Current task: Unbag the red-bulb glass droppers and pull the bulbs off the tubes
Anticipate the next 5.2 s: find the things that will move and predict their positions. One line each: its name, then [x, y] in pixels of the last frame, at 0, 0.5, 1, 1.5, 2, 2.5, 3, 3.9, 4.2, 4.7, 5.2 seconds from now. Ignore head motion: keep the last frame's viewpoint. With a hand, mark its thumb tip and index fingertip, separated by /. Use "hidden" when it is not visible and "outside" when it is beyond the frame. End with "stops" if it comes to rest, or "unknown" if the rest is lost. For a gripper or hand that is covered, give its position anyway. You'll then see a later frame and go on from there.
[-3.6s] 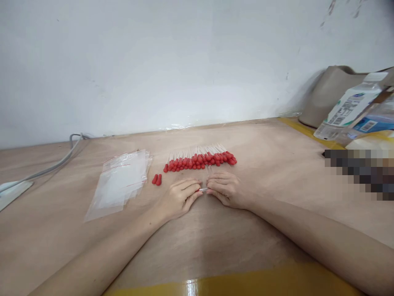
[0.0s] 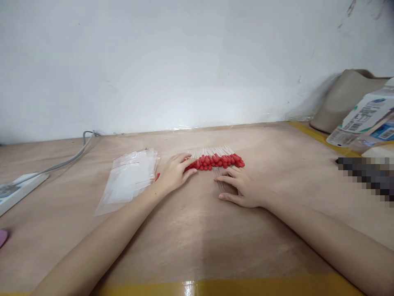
red rubber bulb: hidden hidden [188, 167] [194, 183] [198, 193] [201, 193] [200, 197] [157, 163] [152, 172] hidden hidden
clear glass tube: hidden hidden hidden [211, 182] [213, 190] [211, 191] [211, 196] [227, 170] [225, 174] [222, 179] hidden
left hand: [196, 169]/[196, 160] [200, 166]/[201, 160] [191, 166]/[195, 159] [188, 186]/[194, 182] [202, 197]/[207, 187] [202, 197]/[206, 192] [201, 200]/[206, 197] [158, 166]/[161, 161] [159, 170]/[156, 163] [172, 183]/[171, 174] [173, 175]/[174, 170]
right hand: [221, 197]/[216, 181] [220, 193]/[214, 178] [221, 190]/[217, 170] [217, 191]/[212, 173] [213, 192]/[210, 189] [211, 195]/[207, 194] [213, 199]/[211, 199] [231, 174]/[225, 170] [230, 175]/[226, 175] [217, 184]/[220, 175] [213, 192]/[209, 178]

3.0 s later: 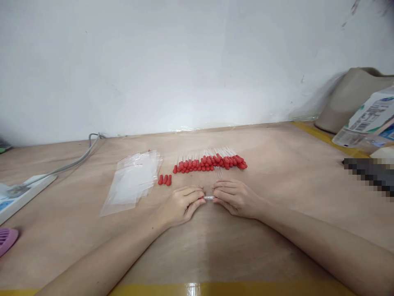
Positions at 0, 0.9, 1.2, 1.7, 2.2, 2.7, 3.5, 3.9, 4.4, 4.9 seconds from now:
red rubber bulb: [202, 198] [160, 165] [155, 173] hidden hidden hidden hidden hidden [163, 176] [163, 176]
clear glass tube: [214, 197] [230, 171] [227, 175] [225, 180] hidden hidden hidden hidden hidden hidden
red rubber bulb: hidden hidden hidden hidden hidden hidden hidden [179, 161] [198, 187] [200, 193]
clear glass tube: hidden hidden hidden hidden hidden hidden hidden [186, 153] [212, 186] [212, 191]
left hand: [204, 201]/[208, 198] [161, 168]/[163, 163] [162, 171]/[158, 164] [174, 185]/[173, 175] [175, 176]/[176, 171] [190, 165]/[191, 159] [188, 165]/[190, 163] [176, 169]/[181, 165] [193, 190]/[197, 188] [203, 197]/[207, 192]
right hand: [215, 200]/[213, 201] [233, 175]/[227, 171] [232, 177]/[228, 176] [219, 186]/[222, 177] [215, 193]/[211, 179] [212, 201]/[205, 187] [209, 202]/[206, 181] [216, 187]/[211, 169] [214, 190]/[209, 186] [211, 196]/[204, 189]

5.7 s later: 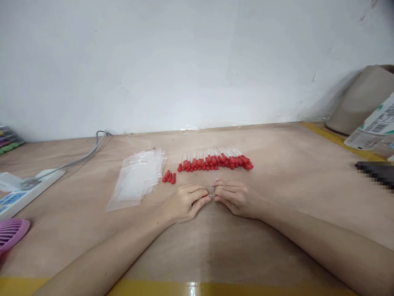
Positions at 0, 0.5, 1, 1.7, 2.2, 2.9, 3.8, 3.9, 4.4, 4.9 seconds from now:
red rubber bulb: [207, 197] [205, 196] [204, 196] [164, 162] [163, 174] hidden hidden hidden hidden [163, 174]
clear glass tube: [217, 196] [217, 196] [217, 196] [227, 173] [222, 186] hidden hidden hidden hidden hidden
red rubber bulb: hidden hidden hidden hidden hidden hidden hidden hidden [193, 162] [206, 186]
left hand: [208, 199]/[211, 198] [206, 199]/[209, 201] [203, 198]/[206, 198] [165, 164]/[166, 158] [165, 164]/[163, 169] [179, 170]/[180, 168] [196, 167]/[194, 161] [196, 166]/[195, 162] [192, 167]/[194, 163] [195, 194]/[204, 189]
right hand: [217, 200]/[215, 201] [221, 199]/[219, 201] [225, 198]/[221, 198] [234, 179]/[228, 176] [217, 196]/[221, 189] [218, 201]/[208, 186] [218, 203]/[211, 181] [218, 204]/[212, 180] [225, 184]/[221, 171] [223, 192]/[216, 179]

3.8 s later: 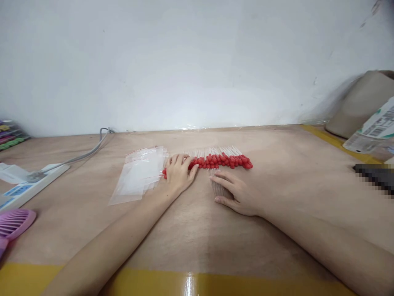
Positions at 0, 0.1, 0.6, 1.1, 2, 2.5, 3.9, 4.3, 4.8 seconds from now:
red rubber bulb: hidden hidden [194, 160] [206, 183] [207, 191] [208, 192] [214, 192] [211, 192] [210, 193]
clear glass tube: hidden hidden hidden [220, 181] [220, 189] [219, 192] stops
left hand: [197, 165]/[195, 160] [197, 164]/[197, 160] [193, 165]/[195, 161] [196, 190]/[205, 185] [211, 192]/[214, 188] [212, 196]/[215, 194] [213, 198]/[217, 191] [211, 195]/[213, 193] [211, 194]/[209, 196]
right hand: [218, 200]/[211, 178] [218, 200]/[213, 178] [225, 181]/[221, 169] [223, 189]/[217, 177] [219, 192]/[217, 190] [220, 195]/[214, 196] [220, 197]/[213, 193] [219, 196]/[217, 198] [221, 197]/[220, 198]

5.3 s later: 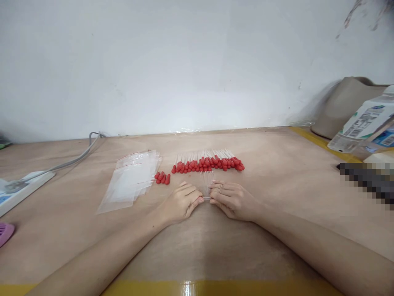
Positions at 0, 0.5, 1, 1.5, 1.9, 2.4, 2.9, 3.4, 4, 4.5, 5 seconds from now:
red rubber bulb: [202, 198] [203, 197] [201, 200] [173, 170] [148, 167] [150, 170] hidden hidden [154, 175] stops
clear glass tube: [212, 198] [211, 197] [212, 200] [220, 174] [221, 179] [218, 185] hidden hidden hidden hidden hidden
red rubber bulb: hidden hidden hidden hidden hidden hidden hidden [179, 167] [193, 184] [195, 189] [201, 195]
clear glass tube: hidden hidden hidden hidden hidden hidden hidden hidden [212, 182] [213, 189] [211, 194]
left hand: [202, 199]/[200, 202] [203, 201]/[205, 196] [201, 203]/[201, 204] [171, 174]/[175, 173] [151, 167]/[151, 160] [156, 165]/[155, 164] [176, 171]/[176, 165] [182, 165]/[183, 166] [188, 188]/[189, 184] [197, 193]/[200, 185] [203, 199]/[207, 193]
right hand: [213, 203]/[211, 202] [211, 202]/[206, 199] [213, 203]/[212, 203] [226, 179]/[222, 178] [225, 180]/[220, 181] [213, 191]/[215, 185] [214, 207]/[210, 183] [217, 199]/[213, 181] [218, 191]/[222, 162] [216, 193]/[211, 191] [210, 196]/[205, 192]

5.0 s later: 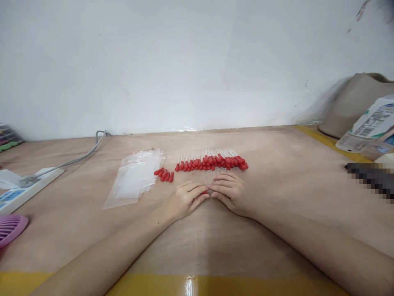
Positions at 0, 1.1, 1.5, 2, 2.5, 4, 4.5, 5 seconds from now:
red rubber bulb: [204, 192] [195, 192] [175, 165] [157, 160] [156, 167] hidden [161, 170] [161, 170]
clear glass tube: [215, 192] [220, 191] [228, 171] [225, 181] [222, 183] hidden hidden hidden
red-bulb glass dropper: hidden hidden hidden hidden hidden [172, 153] [208, 185] [211, 192]
left hand: [207, 197]/[210, 191] [196, 194]/[198, 198] [177, 168]/[181, 162] [159, 162]/[155, 159] [167, 169]/[159, 169] [170, 162]/[170, 162] [196, 190]/[200, 186] [208, 197]/[211, 189]
right hand: [214, 194]/[209, 190] [226, 192]/[220, 192] [234, 175]/[230, 170] [222, 186]/[224, 182] [221, 189]/[223, 181] [224, 182]/[225, 168] [220, 192]/[216, 181] [219, 192]/[217, 191]

